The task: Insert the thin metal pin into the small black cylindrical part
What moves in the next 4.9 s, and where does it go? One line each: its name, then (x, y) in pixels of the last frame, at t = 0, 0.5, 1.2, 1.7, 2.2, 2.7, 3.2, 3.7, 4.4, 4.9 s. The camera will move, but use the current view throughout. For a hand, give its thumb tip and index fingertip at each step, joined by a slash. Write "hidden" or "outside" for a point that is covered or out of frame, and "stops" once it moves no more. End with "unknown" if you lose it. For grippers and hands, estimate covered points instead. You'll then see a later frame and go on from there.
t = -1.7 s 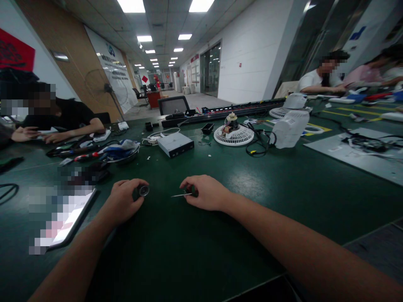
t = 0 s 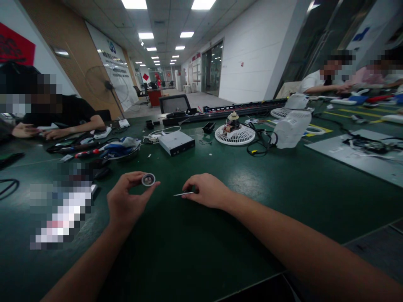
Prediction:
small black cylindrical part with silver rim: (148, 180) (166, 188) (170, 197) (170, 198) (173, 197) (170, 191) (167, 186) (168, 191) (170, 196) (171, 199)
thin metal pin tool with dark handle: (187, 193) (187, 192) (188, 188) (188, 186) (189, 187) (186, 195) (184, 181) (187, 189) (189, 190) (191, 188)
left hand: (155, 181)/(143, 174) (167, 192)/(165, 185) (175, 203)/(178, 187) (176, 203)/(179, 186) (175, 202)/(179, 184) (171, 198)/(171, 180) (168, 192)/(166, 173) (170, 196)/(172, 177) (172, 199)/(177, 183) (175, 204)/(179, 192)
right hand: (184, 197)/(183, 193) (183, 196)/(179, 188) (180, 195)/(177, 195) (181, 191)/(181, 194) (182, 191)/(181, 191) (184, 198)/(172, 196) (189, 187)/(185, 184) (189, 191)/(183, 191) (191, 194)/(185, 196) (192, 196)/(187, 197)

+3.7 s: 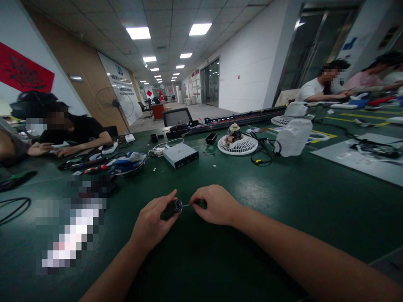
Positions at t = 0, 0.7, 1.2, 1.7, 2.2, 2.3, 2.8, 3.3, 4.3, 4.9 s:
small black cylindrical part with silver rim: (174, 206) (176, 211) (177, 215) (178, 215) (168, 207) (169, 205) (165, 206) (165, 204) (160, 201) (172, 212)
left hand: (176, 211)/(177, 192) (178, 215)/(182, 197) (181, 220)/(185, 206) (182, 218)/(185, 205) (174, 209)/(171, 192) (174, 208)/(170, 195) (171, 210)/(167, 201) (162, 211)/(158, 210) (163, 206)/(158, 202) (180, 220)/(176, 207)
right hand: (195, 205)/(189, 206) (197, 209)/(191, 211) (199, 210)/(193, 212) (198, 205)/(194, 207) (197, 215)/(196, 209) stops

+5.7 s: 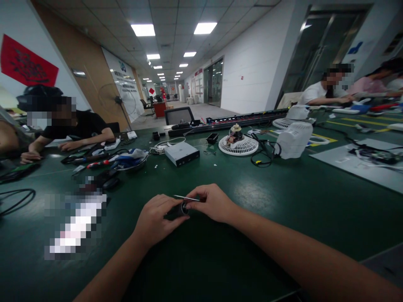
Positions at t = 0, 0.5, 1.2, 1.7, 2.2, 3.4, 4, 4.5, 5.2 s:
small black cylindrical part with silver rim: (179, 210) (181, 213) (177, 207) (173, 206) (173, 206) (174, 199) (179, 211) (181, 213) (183, 214)
thin metal pin tool with dark handle: (190, 199) (190, 201) (192, 191) (191, 198) (193, 201) (192, 194) (188, 196) (188, 197) (187, 206)
left hand: (186, 217)/(186, 204) (187, 218)/(188, 207) (182, 210)/(182, 200) (177, 208)/(176, 201) (177, 210)/(178, 202) (178, 202)/(176, 197) (187, 215)/(184, 207) (188, 221)/(186, 210) (187, 222)/(188, 214)
right hand: (186, 208)/(184, 204) (186, 215)/(188, 207) (190, 198)/(188, 191) (195, 200)/(189, 198) (195, 203)/(192, 203) (190, 201)/(188, 198) (188, 206)/(185, 205) (188, 210)/(189, 206) (187, 221)/(186, 210)

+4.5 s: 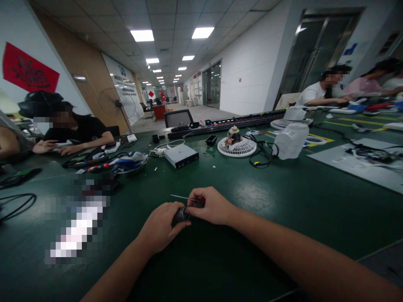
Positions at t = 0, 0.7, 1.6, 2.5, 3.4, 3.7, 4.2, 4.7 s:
small black cylindrical part with silver rim: (181, 216) (183, 216) (178, 210) (173, 208) (178, 212) (177, 209) (176, 209) (178, 213)
thin metal pin tool with dark handle: (187, 199) (187, 208) (187, 198) (193, 199) (196, 204) (196, 200) (189, 194) (195, 188)
left hand: (188, 223)/(186, 212) (187, 225)/(187, 216) (184, 213)/(181, 207) (180, 212)/(176, 207) (184, 216)/(182, 203) (182, 212)/(180, 203) (180, 213)/(180, 204) (183, 216)/(184, 205)
right hand: (187, 212)/(189, 208) (187, 223)/(186, 213) (187, 207)/(186, 199) (195, 201)/(191, 201) (198, 206)/(194, 209) (197, 202)/(199, 203) (189, 210)/(193, 210) (190, 207)/(206, 201)

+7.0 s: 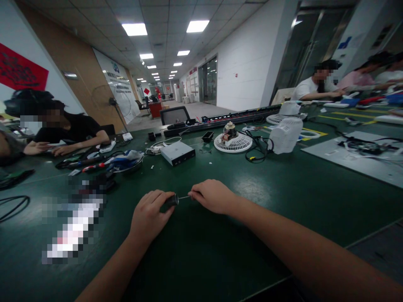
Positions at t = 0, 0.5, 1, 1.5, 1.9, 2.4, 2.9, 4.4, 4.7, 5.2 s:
small black cylindrical part with silver rim: (171, 202) (171, 203) (172, 205) (170, 203) (170, 203) (170, 206) (164, 199) (177, 212) stops
thin metal pin tool with dark handle: (188, 196) (192, 198) (192, 199) (190, 198) (190, 197) (190, 201) (191, 182) (187, 190) stops
small round metal insert: hidden hidden (183, 204) (188, 211) (188, 211) (188, 211) (188, 211) hidden hidden hidden
left hand: (171, 204)/(174, 196) (173, 205)/(175, 196) (172, 207)/(177, 199) (171, 205)/(175, 196) (172, 206)/(176, 196) (173, 207)/(176, 197) (169, 201)/(168, 192) (182, 216)/(183, 206) (182, 213)/(183, 203) (182, 216)/(184, 207)
right hand: (190, 194)/(194, 199) (195, 198)/(194, 198) (192, 201)/(191, 202) (191, 201)/(189, 202) (191, 200)/(189, 201) (191, 201)/(190, 204) (191, 195)/(195, 193) (187, 208)/(199, 202) (185, 207)/(200, 201) (187, 212)/(199, 203)

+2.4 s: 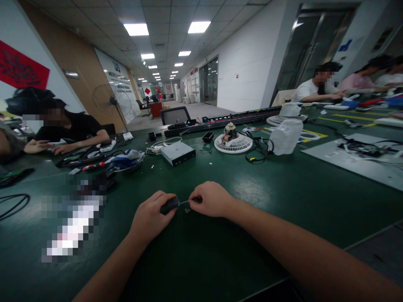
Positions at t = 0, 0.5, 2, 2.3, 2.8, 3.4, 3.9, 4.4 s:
small black cylindrical part with silver rim: (170, 206) (164, 199) (177, 212) (175, 209) (178, 211) (175, 205) (177, 207) (178, 212)
thin metal pin tool with dark handle: (190, 200) (191, 182) (187, 190) (188, 189) (187, 191) (190, 190) (189, 187) (187, 194)
left hand: (172, 207)/(176, 197) (169, 200)/(168, 192) (181, 216)/(183, 206) (181, 213)/(183, 203) (182, 216)/(184, 207) (179, 211)/(179, 199) (181, 212)/(181, 201) (182, 215)/(185, 207)
right hand: (191, 201)/(189, 204) (190, 195)/(195, 193) (187, 208)/(199, 202) (185, 207)/(200, 201) (187, 212)/(199, 203) (187, 199)/(201, 201) (186, 202)/(200, 199) (189, 211)/(197, 206)

